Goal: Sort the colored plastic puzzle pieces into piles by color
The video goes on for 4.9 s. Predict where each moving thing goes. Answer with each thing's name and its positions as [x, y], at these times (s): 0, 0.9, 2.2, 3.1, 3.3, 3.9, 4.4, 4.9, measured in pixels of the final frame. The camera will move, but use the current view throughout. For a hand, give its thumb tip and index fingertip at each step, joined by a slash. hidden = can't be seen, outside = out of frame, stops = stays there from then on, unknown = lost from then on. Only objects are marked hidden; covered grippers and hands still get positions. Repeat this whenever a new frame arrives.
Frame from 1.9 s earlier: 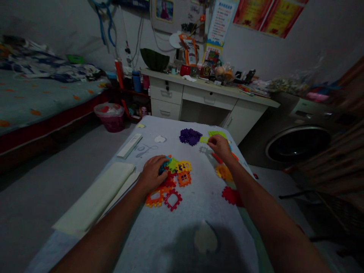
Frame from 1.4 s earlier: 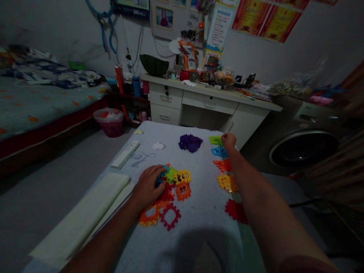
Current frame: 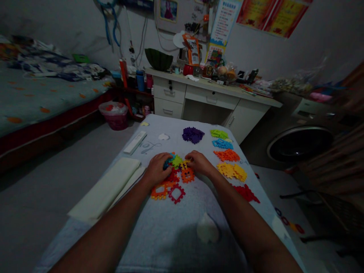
yellow window puzzle piece: [184, 165] [209, 160] hidden hidden hidden hidden hidden hidden
yellow square frame piece: hidden [189, 162] [189, 162] [226, 166] [236, 169] hidden hidden hidden
right hand: [189, 164]/[185, 162] [217, 161]/[215, 160] [200, 167]/[197, 163] [229, 170]/[225, 160] [236, 173]/[232, 162] [227, 175]/[224, 164] [204, 173]/[201, 165] [189, 170]/[187, 159]

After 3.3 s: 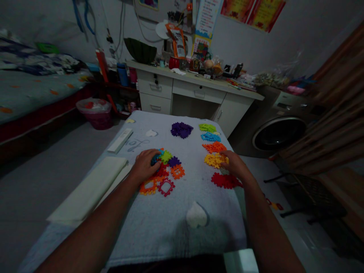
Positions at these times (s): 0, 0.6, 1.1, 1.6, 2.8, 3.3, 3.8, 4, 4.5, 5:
purple square puzzle piece: [174, 162] [174, 162] [174, 162] [174, 162] [178, 135] stops
lime green gear piece: [166, 157] [166, 157] [166, 157] [166, 157] [166, 157] [166, 159] [168, 154] [180, 142] [209, 127] hidden
left hand: [159, 162]/[161, 154] [160, 161]/[159, 154] [159, 161]/[158, 154] [160, 162]/[160, 155] [158, 161]/[159, 154] [157, 160]/[159, 153] [158, 161]/[160, 155] [159, 161]/[161, 155] [151, 159]/[157, 151] [152, 160]/[157, 151]
right hand: [222, 163]/[219, 154] [214, 165]/[212, 156] [192, 165]/[190, 158] [178, 164]/[175, 154] [182, 139]/[182, 135] [172, 162]/[165, 156] [176, 153]/[173, 152] [186, 140]/[185, 140] [210, 127]/[211, 125] unknown

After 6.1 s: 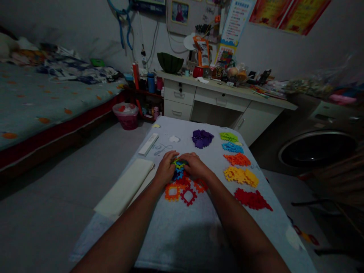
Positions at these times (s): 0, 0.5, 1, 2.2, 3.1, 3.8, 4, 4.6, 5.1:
lime green frame piece: [179, 164] [185, 161] [218, 143] hidden hidden hidden hidden hidden hidden
blue gear piece: [184, 160] [184, 160] [184, 160] [184, 160] [185, 160] [209, 146] [228, 143] [227, 146] hidden
left hand: [172, 167]/[179, 155] [174, 164]/[178, 154] [181, 167]/[184, 161] [181, 167]/[184, 160] [180, 168]/[182, 157] [180, 166]/[183, 159] [180, 165]/[183, 160] [178, 161]/[180, 158] [175, 158]/[177, 156]
right hand: [185, 167]/[178, 163] [192, 165]/[188, 165] [221, 147]/[219, 146] unknown

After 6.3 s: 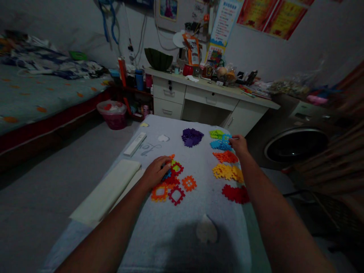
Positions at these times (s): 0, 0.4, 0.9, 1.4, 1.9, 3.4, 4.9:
orange puzzle piece: [171, 158] [171, 158] [171, 158] [171, 158] [173, 161] [217, 156] hidden
red square frame piece: [177, 168] [177, 168] [177, 168] [177, 168] [177, 168] [177, 168] [227, 186]
left hand: [170, 164]/[173, 162] [170, 164]/[173, 162] [170, 164]/[172, 160] [166, 160]/[169, 156] [164, 166]/[168, 155] [164, 168]/[169, 161] [173, 179]/[172, 166]

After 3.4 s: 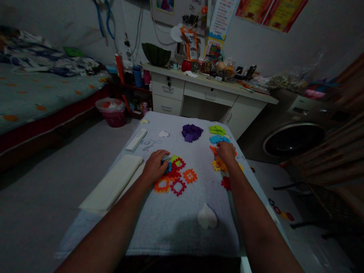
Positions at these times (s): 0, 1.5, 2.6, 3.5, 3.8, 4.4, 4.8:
red square frame piece: [179, 164] [227, 178] hidden hidden hidden hidden hidden
orange window puzzle piece: [190, 176] [190, 176] [190, 176] [218, 150] [224, 147] [224, 149] hidden
left hand: [166, 161]/[170, 155] [174, 172]/[173, 160] [171, 172]/[172, 161] [172, 172]/[172, 160] [171, 172]/[171, 161] [171, 173]/[171, 161] [163, 173]/[170, 160]
right hand: [218, 148]/[217, 147] [233, 181]/[227, 174] [215, 166]/[213, 159] [221, 147]/[218, 149] [229, 145]/[228, 145] [232, 149]/[228, 147] [204, 154]/[201, 151]

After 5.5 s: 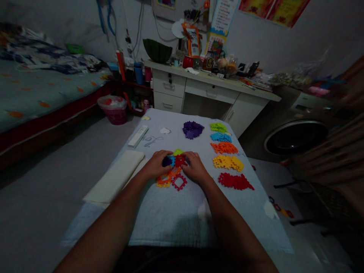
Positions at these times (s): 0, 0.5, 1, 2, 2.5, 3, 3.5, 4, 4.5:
red window puzzle piece: [180, 160] [212, 163] [245, 182] hidden hidden hidden hidden hidden hidden
red toothed frame piece: hidden [182, 164] [182, 164] [182, 165] [195, 166] [236, 178] [234, 180] hidden hidden
left hand: [171, 167]/[173, 155] [174, 167]/[175, 157] [179, 167]/[178, 158] [173, 158]/[175, 158] stops
right hand: [183, 165]/[179, 156] [218, 169]/[214, 160] [251, 190]/[248, 178] [190, 170]/[184, 161] [203, 169]/[198, 166] [241, 184]/[239, 182] [230, 181]/[231, 178] [184, 162]/[177, 152] [183, 154]/[181, 153]

